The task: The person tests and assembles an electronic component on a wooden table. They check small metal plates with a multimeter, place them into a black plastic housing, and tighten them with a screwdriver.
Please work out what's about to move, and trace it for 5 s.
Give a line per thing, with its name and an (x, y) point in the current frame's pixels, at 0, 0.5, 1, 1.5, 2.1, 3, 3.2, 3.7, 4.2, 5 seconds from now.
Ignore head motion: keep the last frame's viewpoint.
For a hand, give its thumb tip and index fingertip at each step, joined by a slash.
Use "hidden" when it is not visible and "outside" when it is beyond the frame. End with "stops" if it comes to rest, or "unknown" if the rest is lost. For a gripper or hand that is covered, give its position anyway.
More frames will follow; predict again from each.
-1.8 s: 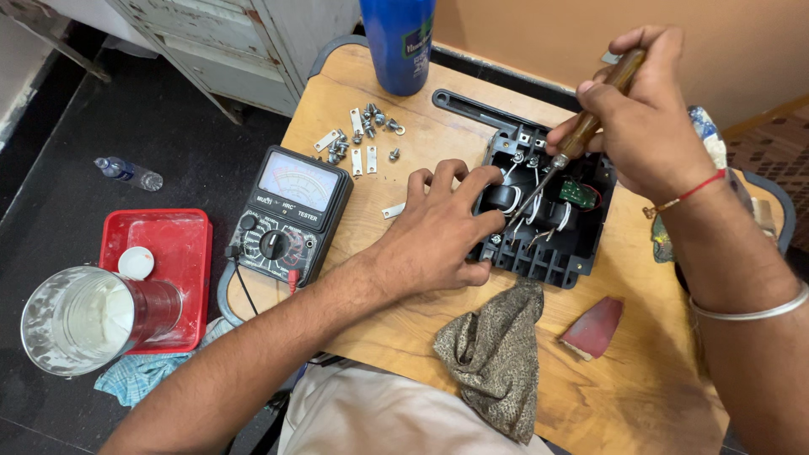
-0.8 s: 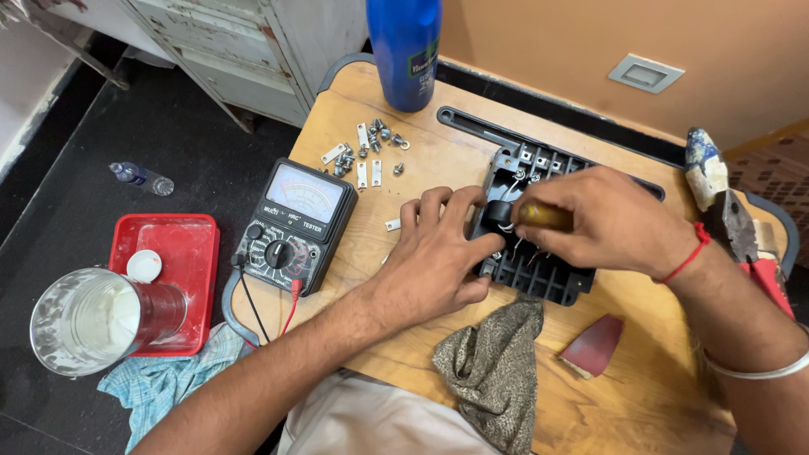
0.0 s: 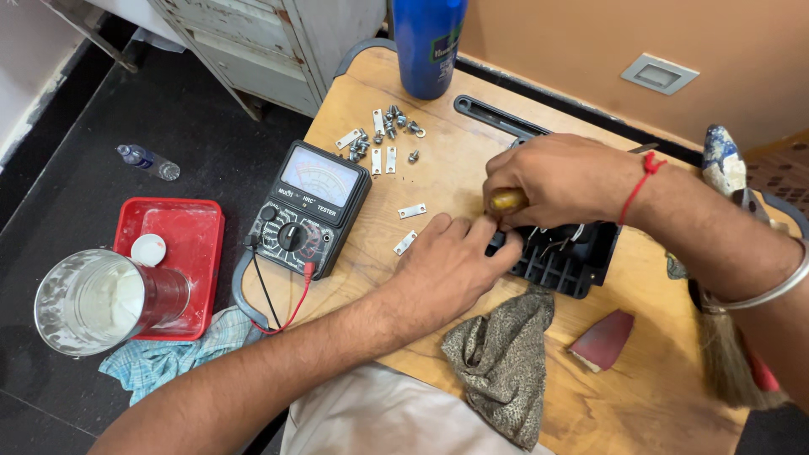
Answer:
wooden-handled screwdriver: (511, 200) (504, 177) (508, 181) (541, 182) (678, 180) (633, 182) (626, 178) (638, 179) (631, 179) (599, 194)
black plastic housing with wiring: (559, 227) (557, 228) (556, 233) (554, 225) (563, 220) (550, 225) (550, 224) (547, 225) (547, 219) (542, 219)
left hand: (486, 276)/(509, 239) (477, 272)/(509, 237) (494, 274)/(481, 245) (490, 278)/(494, 228) (501, 240)/(493, 226) (498, 247)/(473, 205) (498, 248)/(474, 206) (499, 249)/(479, 204) (567, 302)/(496, 187) (477, 207)/(528, 146)
right hand: (501, 227)/(495, 209) (511, 225)/(519, 183) (514, 229)/(515, 183) (523, 235)/(523, 199) outside/(758, 153) (687, 110)/(662, 154) (668, 116)/(647, 158) (684, 129)/(672, 155) (595, 188)/(605, 159) (596, 210)/(597, 167)

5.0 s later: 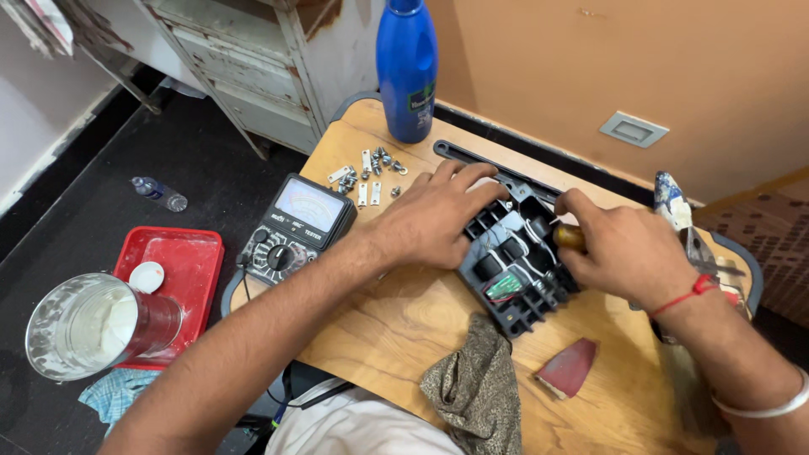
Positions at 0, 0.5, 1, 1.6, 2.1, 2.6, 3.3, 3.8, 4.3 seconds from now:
wooden-handled screwdriver: (571, 236) (553, 211) (583, 197) (641, 161) (610, 154) (611, 143) (628, 129) (566, 165) (542, 182)
black plastic housing with wiring: (518, 257) (527, 265) (528, 254) (583, 187) (576, 192) (576, 195) (585, 201) (522, 230) (515, 239)
left hand: (458, 243)/(502, 190) (506, 230)/(501, 193) (513, 217)/(506, 179) (552, 188)/(531, 121) (550, 177)/(529, 118) (540, 164)/(525, 126) (545, 174)/(540, 131) (502, 185)/(486, 175) (498, 200)/(498, 162)
right hand: (569, 251)/(569, 212) (539, 219)/(540, 207) (555, 209)/(558, 187) (587, 179)/(621, 131) (571, 170)/(591, 136) (564, 166)/(584, 137) (578, 155)/(592, 121) (538, 184)/(549, 180) (517, 196)/(543, 202)

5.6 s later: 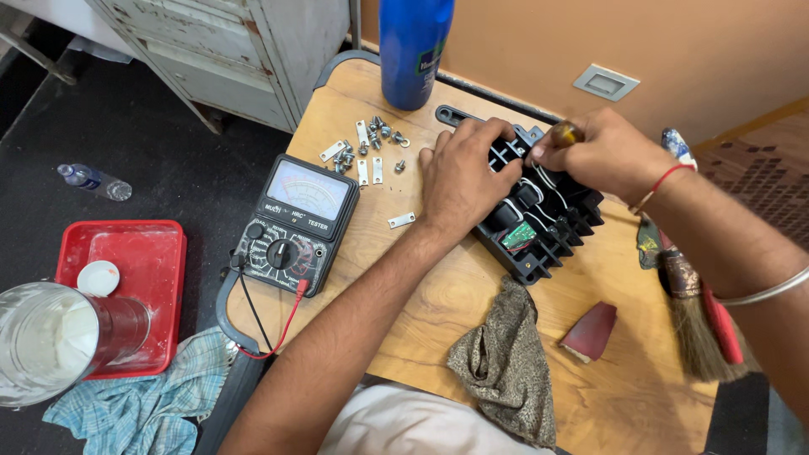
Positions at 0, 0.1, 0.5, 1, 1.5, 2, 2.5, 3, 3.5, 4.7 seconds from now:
wooden-handled screwdriver: (565, 134) (562, 135) (556, 131) (546, 130) (551, 133) (551, 139) (551, 143) (548, 173) (578, 163) (644, 112)
left hand: (513, 169)/(508, 138) (514, 167)/(507, 136) (516, 166)/(508, 137) (514, 171)/(509, 139) (511, 172)/(508, 139) (515, 170)/(508, 139) (517, 173)/(505, 144) (513, 173)/(508, 148) (515, 175)/(507, 128) (515, 175)/(494, 149)
right hand: (536, 157)/(535, 156) (535, 157)/(540, 156) (537, 157)/(544, 155) (532, 167)/(546, 147) (529, 160)/(546, 141) (535, 164)/(542, 159) (535, 169)/(537, 165) (529, 186)/(536, 176) (548, 192)/(532, 174) (789, 30)/(694, 80)

